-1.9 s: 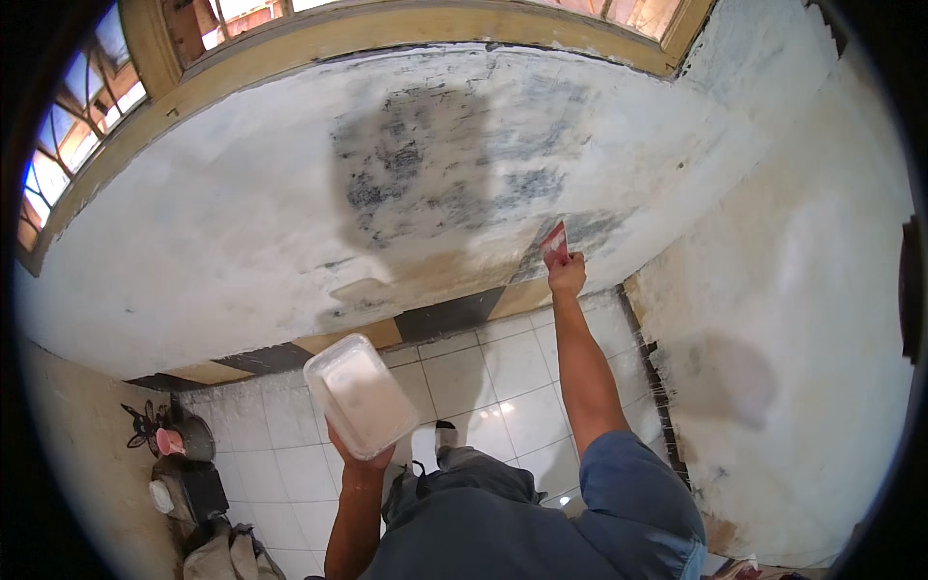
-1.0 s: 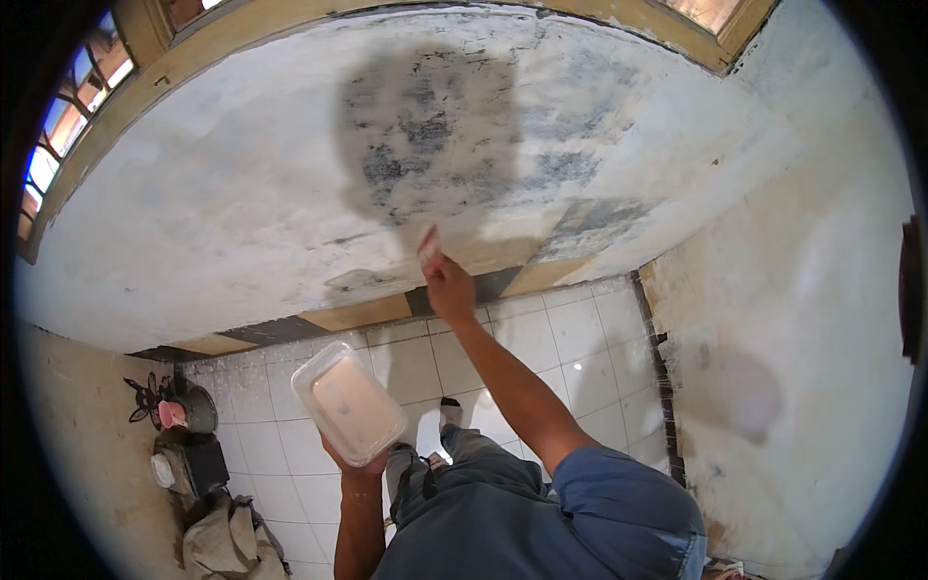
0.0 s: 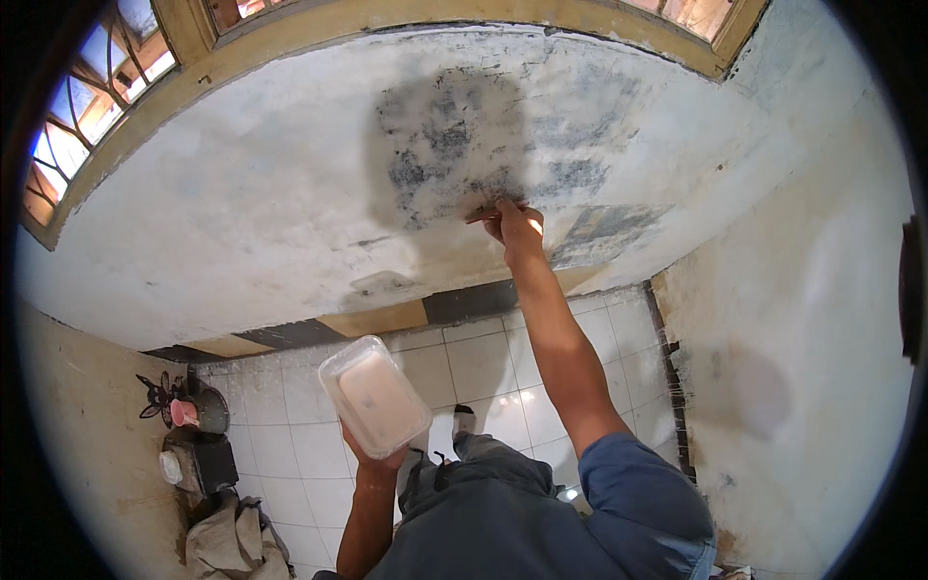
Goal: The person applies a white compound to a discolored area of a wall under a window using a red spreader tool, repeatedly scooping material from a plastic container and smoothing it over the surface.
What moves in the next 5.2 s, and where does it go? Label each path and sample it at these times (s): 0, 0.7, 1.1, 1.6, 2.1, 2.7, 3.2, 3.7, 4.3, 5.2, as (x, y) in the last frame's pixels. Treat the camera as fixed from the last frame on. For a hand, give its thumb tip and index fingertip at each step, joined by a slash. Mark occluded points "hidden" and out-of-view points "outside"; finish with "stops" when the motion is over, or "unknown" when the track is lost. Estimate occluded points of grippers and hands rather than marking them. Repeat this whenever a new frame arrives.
red plastic spreader: (490, 212) (435, 368) (421, 373) (424, 360) (517, 276) (578, 189) (610, 233) (455, 246) (585, 231) (585, 196)
clear plastic container of white compound: (374, 396) (405, 371) (416, 378) (423, 380) (407, 349) (377, 361) (366, 373) (350, 383) (346, 393) (365, 384)
left hand: (359, 404)/(372, 379) (373, 373)/(403, 347) (390, 378)/(414, 350) (377, 367)/(414, 341) (372, 355)/(399, 327) (344, 371)/(367, 342) (337, 383)/(359, 356) (329, 391)/(349, 364) (318, 408)/(337, 377) (340, 396)/(362, 370)
right hand: (500, 200)/(496, 199) (437, 342)/(447, 339) (420, 349)/(432, 344) (435, 334)/(429, 336) (545, 275)/(537, 270) (596, 179)/(590, 184) (605, 240)/(606, 233) (459, 256)/(468, 243) (575, 243)/(582, 238) (576, 210)/(584, 199)

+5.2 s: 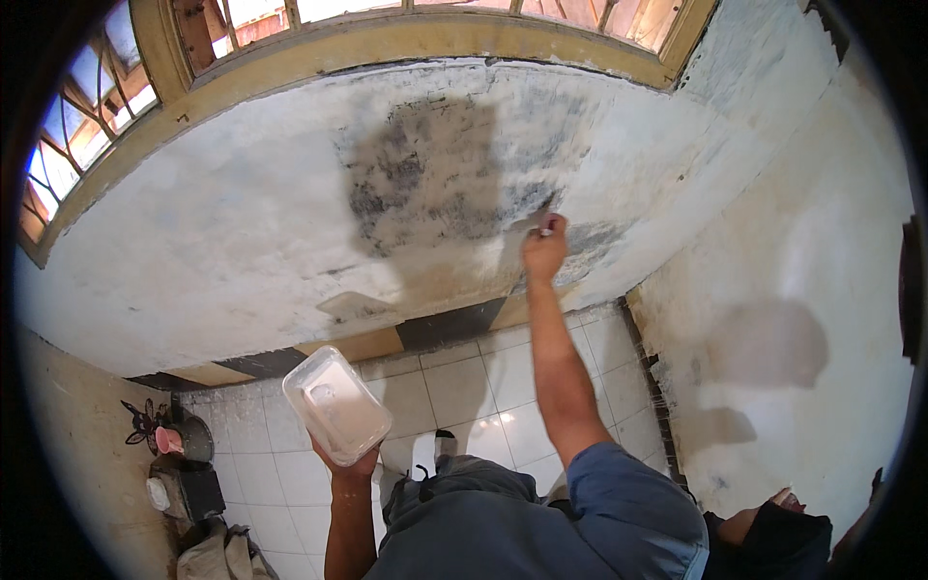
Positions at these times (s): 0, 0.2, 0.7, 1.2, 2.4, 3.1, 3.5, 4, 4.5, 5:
red plastic spreader: (545, 216) (446, 229) (537, 156) (572, 129) (603, 194) (551, 169) (443, 209) (468, 141) (488, 216) (370, 316)
clear plastic container of white compound: (336, 405) (332, 401) (336, 397) (339, 393) (340, 391) (335, 392) (332, 394) (331, 394) (342, 387) (347, 382)
left hand: (313, 416)/(334, 391) (308, 412)/(328, 385) (310, 407)/(332, 381) (312, 399)/(331, 375) (313, 399)/(336, 375) (309, 400)/(329, 376) (307, 402)/(326, 377) (305, 404)/(324, 377) (313, 398)/(337, 371) (316, 387)/(336, 358)
right hand: (537, 230)/(545, 219) (445, 248)/(456, 228) (531, 192)/(536, 159) (564, 173)/(572, 133) (601, 219)/(612, 200) (545, 181)/(552, 150) (440, 234)/(449, 212) (449, 158)/(464, 151) (472, 243)/(466, 223) (383, 302)/(391, 277)

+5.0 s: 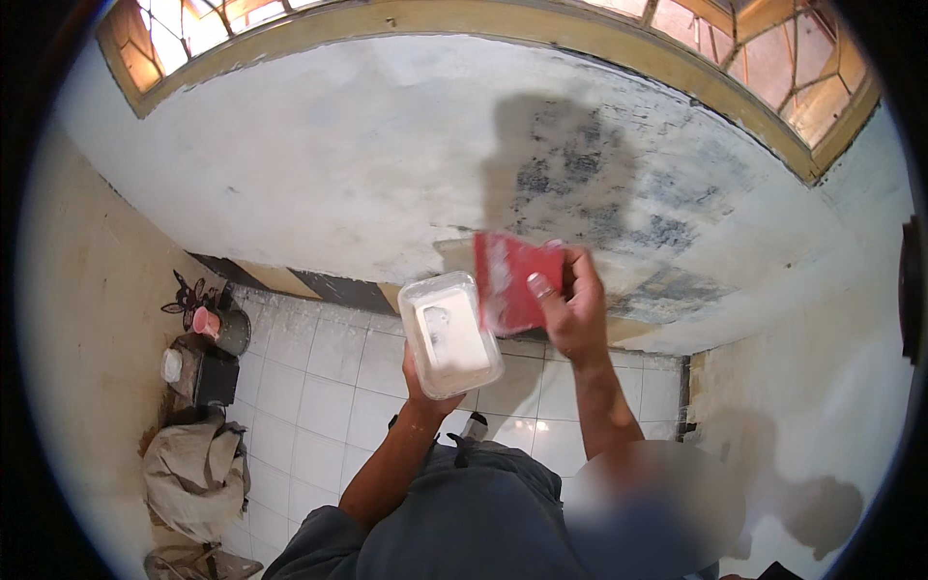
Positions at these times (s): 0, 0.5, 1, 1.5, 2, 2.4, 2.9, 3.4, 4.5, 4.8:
red plastic spreader: (516, 281) (467, 327) (469, 332) (512, 315) (595, 289) (608, 246) (580, 261) (579, 288) (555, 230) (590, 295)
clear plastic container of white compound: (450, 335) (458, 339) (462, 335) (476, 326) (455, 308) (418, 315) (433, 330) (445, 330) (420, 349) (398, 375)
left hand: (417, 328)/(448, 308) (430, 329)/(462, 309) (435, 320)/(472, 301) (456, 313)/(493, 298) (426, 295)/(460, 286) (389, 307)/(419, 297) (405, 329)/(430, 309) (419, 331)/(441, 308) (399, 351)/(408, 326) (375, 378)/(383, 352)
right hand: (536, 273)/(549, 254) (482, 313)/(491, 293) (485, 320)/(498, 302) (532, 304)/(537, 295) (600, 302)/(602, 293) (619, 248)/(619, 243) (583, 256)/(585, 245) (583, 294)/(591, 287) (541, 244)/(552, 239) (591, 290)/(593, 290)

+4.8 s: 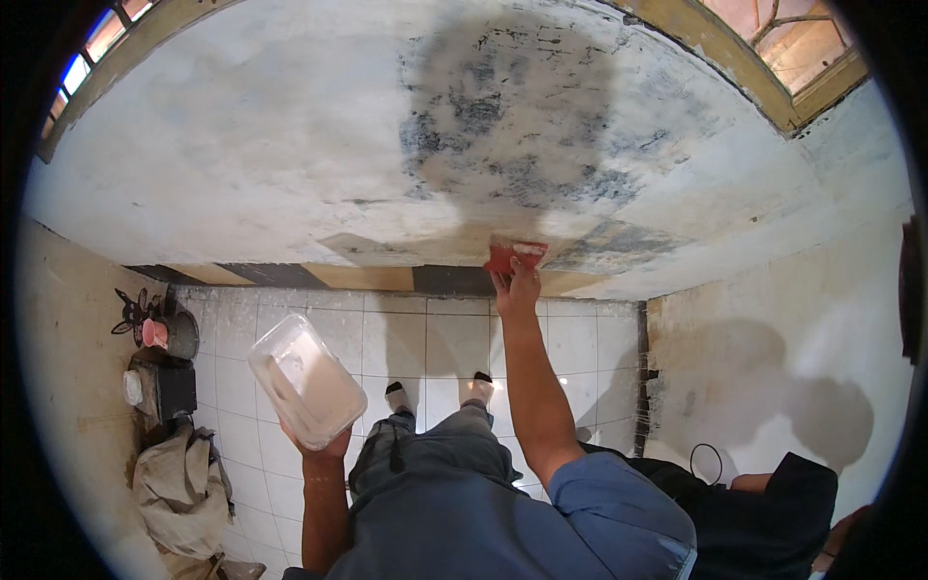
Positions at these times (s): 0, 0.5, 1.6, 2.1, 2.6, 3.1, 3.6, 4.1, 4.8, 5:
red plastic spreader: (515, 257) (479, 235) (460, 228) (492, 224) (465, 239) (468, 267) (483, 289) (471, 318) (470, 302) (464, 304)
clear plastic container of white compound: (306, 381) (308, 383) (297, 380) (308, 379) (330, 373) (338, 375) (360, 357) (422, 327) (424, 316) (424, 314)
left hand: (282, 391)/(289, 358) (283, 397)/(285, 362) (275, 391)/(271, 361) (298, 385)/(286, 356) (297, 374)/(321, 347) (303, 375)/(334, 350) (324, 358)/(351, 332) (379, 318)/(418, 296) (385, 305)/(429, 283) (383, 305)/(424, 282)
right hand: (516, 252)/(518, 251) (478, 250)/(486, 236) (446, 251)/(448, 251) (470, 250)/(476, 252) (448, 263)/(457, 266) (454, 290)/(457, 288) (478, 306)/(479, 291) (494, 302)/(510, 264) (485, 291)/(500, 259) (479, 290)/(493, 258)

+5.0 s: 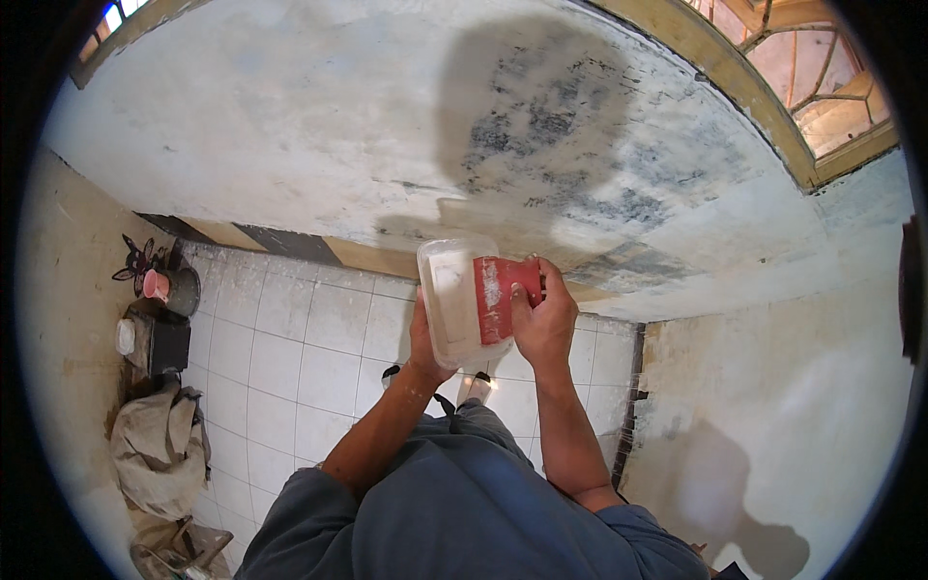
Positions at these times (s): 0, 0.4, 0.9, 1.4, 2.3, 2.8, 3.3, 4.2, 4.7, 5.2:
red plastic spreader: (503, 297) (482, 297) (488, 288) (527, 255) (532, 230) (557, 225) (471, 181) (474, 201) (587, 248) (458, 246)
clear plastic container of white compound: (463, 302) (468, 300) (467, 306) (426, 292) (376, 316) (374, 318) (361, 332) (352, 351) (360, 343) (364, 340)
left hand: (424, 287)/(466, 272) (427, 285)/(472, 273) (429, 283)/(476, 277) (384, 287)/(421, 270) (341, 313)/(375, 289) (339, 314)/(373, 292) (354, 344)/(354, 312) (342, 363)/(343, 333) (337, 348)/(354, 323) (337, 341)/(357, 317)
right hand: (520, 287)/(537, 259) (499, 287)/(512, 260) (508, 281)/(513, 262) (543, 268)/(539, 254) (543, 232)/(545, 222) (569, 240)/(567, 225) (461, 188)/(476, 183) (452, 209)/(461, 208) (560, 246)/(564, 252) (453, 246)/(460, 252)

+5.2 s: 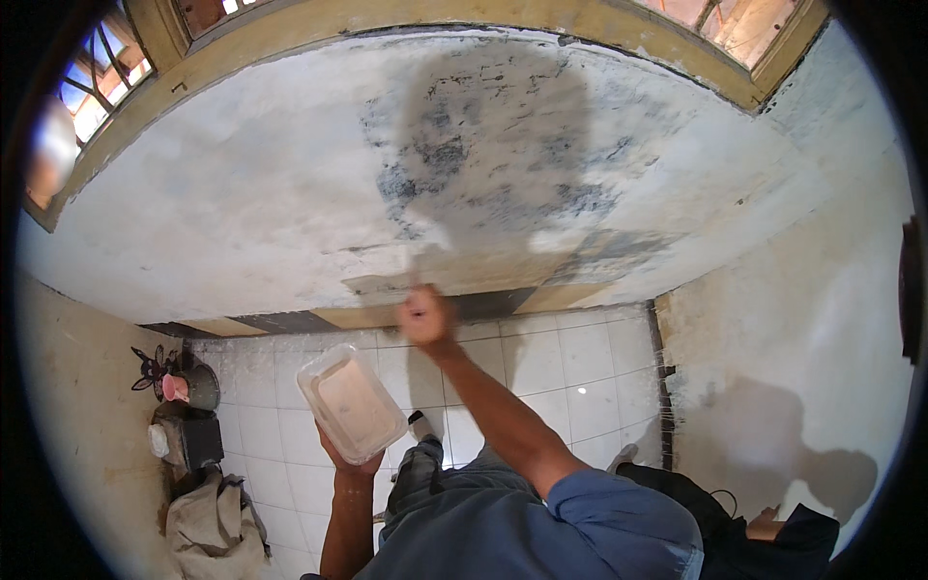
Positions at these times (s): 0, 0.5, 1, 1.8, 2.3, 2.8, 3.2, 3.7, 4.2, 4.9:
red plastic spreader: (415, 294) (382, 231) (578, 196) (515, 275) (456, 329) (437, 330) (446, 323) (473, 314) (566, 251) (627, 203)
clear plastic container of white compound: (352, 403) (363, 401) (405, 379) (414, 354) (418, 344) (427, 340) (439, 334) (470, 328) (448, 311) (414, 332)
left hand: (326, 410)/(342, 384) (332, 405)/(355, 382) (374, 381)/(401, 356) (374, 361)/(404, 333) (383, 338)/(419, 311) (388, 332)/(430, 305) (398, 324)/(439, 304) (426, 310)/(472, 299) (411, 309)/(447, 289) (377, 330)/(412, 306)
right hand: (410, 295)/(418, 299) (370, 260)/(376, 248) (616, 199)/(612, 205) (511, 293)/(517, 287) (469, 311)/(477, 290) (455, 307)/(466, 288) (465, 301)/(475, 283) (498, 294)/(504, 280) (587, 263)/(586, 255) (650, 219)/(650, 211)

